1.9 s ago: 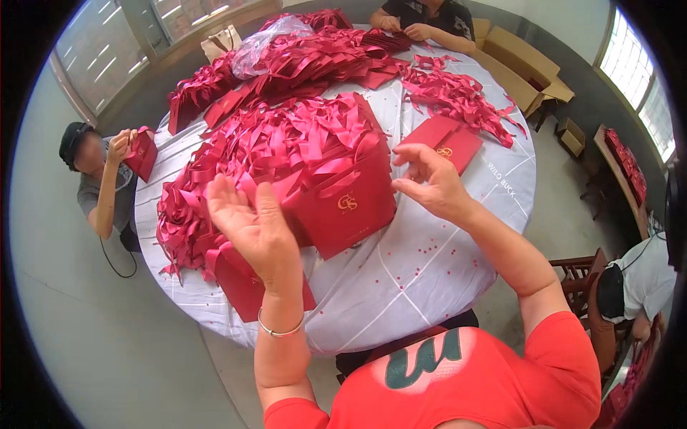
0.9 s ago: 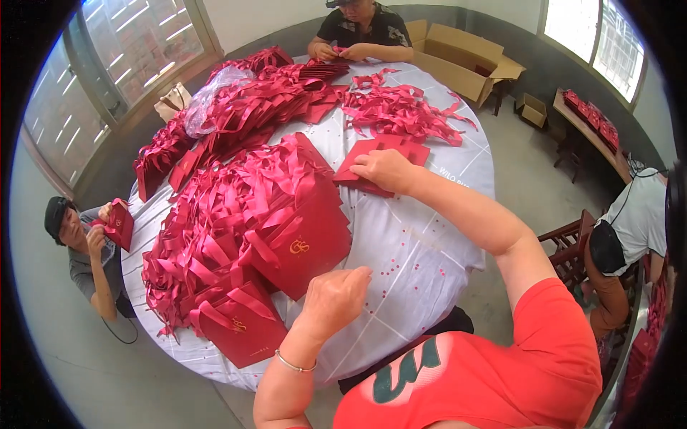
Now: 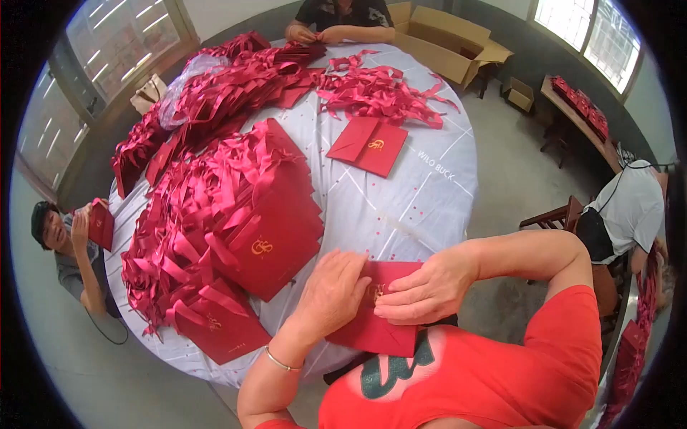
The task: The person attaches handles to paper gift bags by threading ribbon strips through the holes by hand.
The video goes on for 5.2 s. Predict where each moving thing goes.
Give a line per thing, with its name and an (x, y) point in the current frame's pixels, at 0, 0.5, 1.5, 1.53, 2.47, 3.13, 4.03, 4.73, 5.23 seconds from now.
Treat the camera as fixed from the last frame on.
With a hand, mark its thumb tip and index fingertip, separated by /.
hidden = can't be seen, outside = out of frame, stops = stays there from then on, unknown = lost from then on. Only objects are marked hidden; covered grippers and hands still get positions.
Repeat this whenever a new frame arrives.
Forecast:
red paper gift bag with gold logo: (376, 308) (366, 307) (354, 300) (356, 301) stops
pink satin ribbon strip: hidden hidden (414, 165) (411, 174) (432, 223) (432, 211) (424, 209) stops
left hand: (363, 281)/(366, 257) (347, 278)/(336, 275) (343, 277)/(328, 271) (343, 276)/(328, 270) (345, 272)/(336, 272) (349, 273)/(359, 270) (338, 281)/(350, 276) (339, 281)/(360, 266) (340, 282)/(361, 260)
right hand: (417, 315)/(395, 315) (416, 145)/(412, 139) (420, 176)/(422, 180) (417, 186)/(420, 188) (406, 188)/(412, 189) (382, 269)/(375, 262) (372, 263)/(373, 256) (379, 253)/(375, 247) (376, 265)/(369, 259)

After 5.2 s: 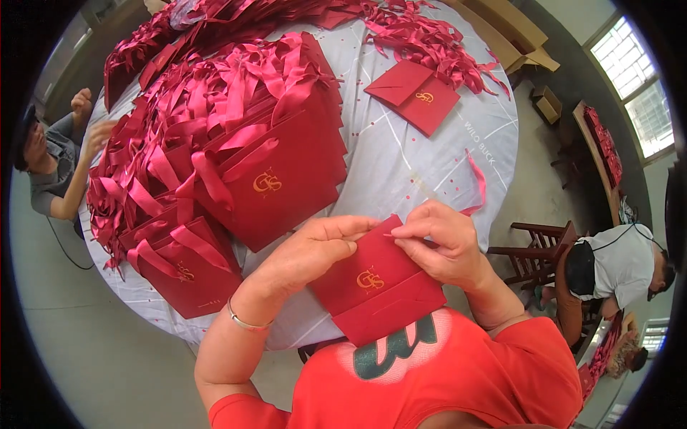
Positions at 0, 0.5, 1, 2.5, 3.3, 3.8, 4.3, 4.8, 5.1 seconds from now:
red paper gift bag with gold logo: (377, 282) (379, 284) (377, 283) (383, 293) (386, 294) (390, 291) (386, 288) (386, 289) (380, 288)
pink satin ribbon strip: (480, 193) (479, 195) (476, 196) (443, 250) (440, 256) (414, 252) (418, 248) (413, 245) (400, 246)
left hand: (353, 248)/(381, 226) (357, 248)/(381, 234) (357, 247)/(377, 239) (374, 253)/(362, 246) (372, 259)/(360, 251) (372, 257)/(361, 248) (374, 250)/(363, 237) (380, 252)/(375, 238) (371, 241)/(365, 238)
right hand: (402, 238)/(399, 230) (406, 256)/(401, 254) (394, 250)/(401, 244) (384, 224)/(399, 221) (369, 256)/(385, 247) (361, 169)/(366, 175) (370, 179)/(379, 190) (357, 194)/(368, 197) (407, 236)/(403, 214)

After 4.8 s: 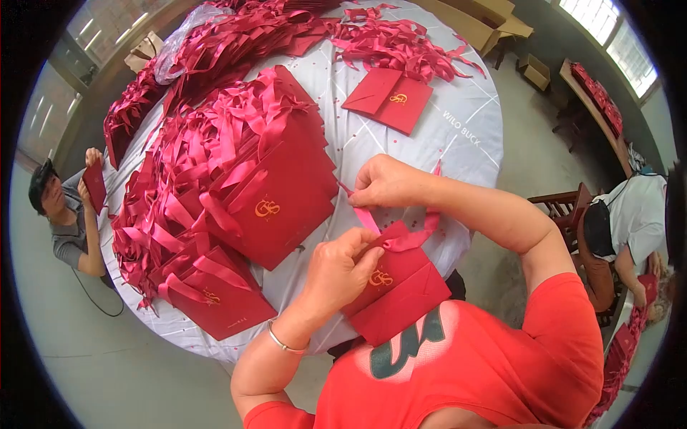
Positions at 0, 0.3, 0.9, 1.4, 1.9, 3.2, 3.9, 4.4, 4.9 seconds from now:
pink satin ribbon strip: (414, 239) (398, 242) (420, 259) (410, 232) (420, 223) (425, 226) (384, 233) (420, 239) (387, 217)
left hand: (380, 251)/(375, 239) (372, 243)/(367, 241) (374, 243)/(364, 242) (365, 248)/(367, 239) (371, 246)/(368, 239) (376, 245)/(367, 248) (360, 241)/(365, 235) (364, 256)/(373, 256) (362, 251)/(374, 257)
right hand: (352, 203)/(364, 203) (402, 232)/(396, 213) (483, 283)/(459, 267) (464, 235)/(459, 224) (431, 225)/(423, 209) (491, 185)/(474, 197) (388, 239)/(388, 233) (414, 226)/(415, 221) (395, 258)/(394, 251)

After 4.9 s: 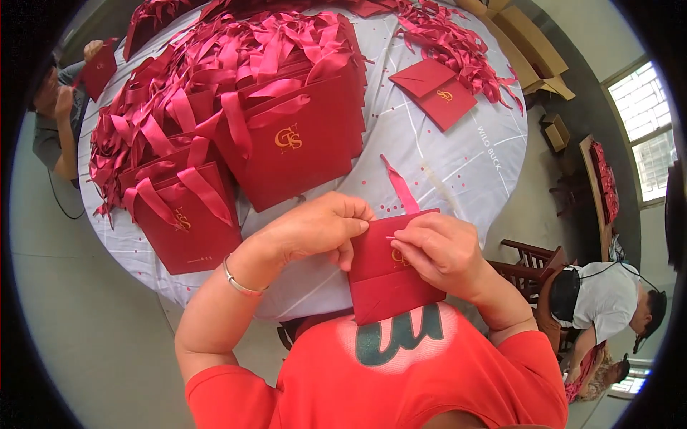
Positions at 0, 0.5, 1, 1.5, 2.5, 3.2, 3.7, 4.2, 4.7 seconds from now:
pink satin ribbon strip: (407, 198) (404, 198) (401, 197) (407, 252) (393, 289) (378, 247) (384, 236) stops
left hand: (364, 224)/(373, 235) (362, 226)/(372, 234) (365, 226)/(375, 236) (360, 235)/(361, 234) (354, 248)/(356, 237) (352, 251)/(353, 239) (349, 239)/(351, 228) stops
right hand: (398, 243)/(404, 235) (388, 242)/(395, 240) (383, 244)/(392, 243) (382, 220)/(383, 220) (369, 234)/(348, 223) (373, 156)/(373, 151) (395, 142)/(395, 140) (392, 143)/(391, 141) (378, 155)/(385, 160)

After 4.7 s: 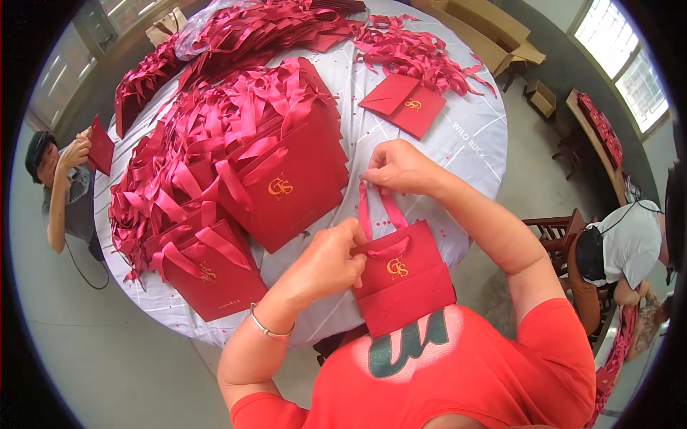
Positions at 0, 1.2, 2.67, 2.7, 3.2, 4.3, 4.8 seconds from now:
red paper gift bag with gold logo: (403, 277) (404, 277) (405, 281) (405, 280) (427, 258) (389, 257) (393, 258)
pink satin ribbon strip: (388, 250) (386, 244) (392, 244) (392, 244) (397, 228) (373, 184) (371, 185)
left hand: (361, 258)/(361, 248) (362, 261)/(370, 251) (364, 260)/(370, 248) (364, 260)/(371, 247) (377, 244)/(379, 235) (368, 230)/(367, 219) (368, 231)/(369, 223)
right hand: (367, 178)/(374, 180) (355, 168)/(358, 174) (392, 211)/(405, 212) (393, 211)/(406, 212) (447, 289)/(444, 277) (404, 299)/(400, 269) (435, 88)/(442, 92)

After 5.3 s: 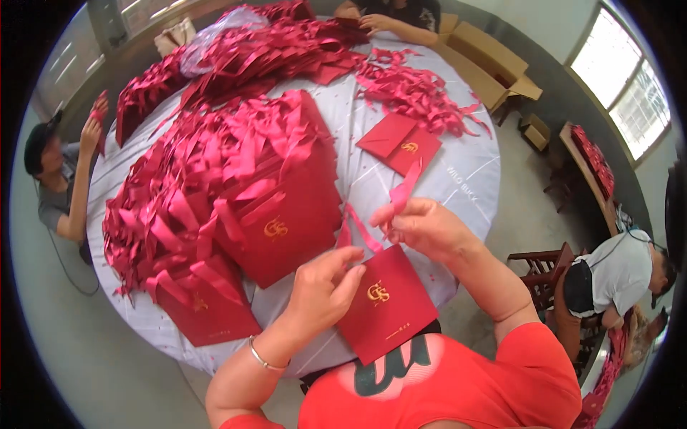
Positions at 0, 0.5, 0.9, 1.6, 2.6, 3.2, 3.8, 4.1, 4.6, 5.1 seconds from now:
red paper gift bag with gold logo: (383, 304) (383, 304) (383, 304) (383, 304) (380, 310) (381, 309) (382, 310) (382, 311) (391, 312) (393, 313)
pink satin ribbon strip: (403, 194) (388, 216) (415, 241) (448, 235) (455, 269) (458, 264) (456, 264) (456, 266) (438, 272) (435, 271)
left hand: (360, 270)/(358, 254) (362, 268)/(360, 266) (363, 291)/(360, 292) (370, 327)/(362, 326) (365, 276)/(361, 265) (370, 273)/(370, 269) (370, 274)/(369, 268) (370, 274)/(374, 268) (381, 281)/(377, 271) (380, 285)/(378, 279)
right hand: (394, 221)/(379, 216) (374, 261)/(364, 255) (455, 168)/(443, 175) (475, 151)/(466, 154) (396, 282)/(396, 274) (398, 278)/(400, 270) (399, 281)/(400, 275) (392, 278)/(394, 272) (389, 258)/(397, 256) (382, 278)/(401, 261)

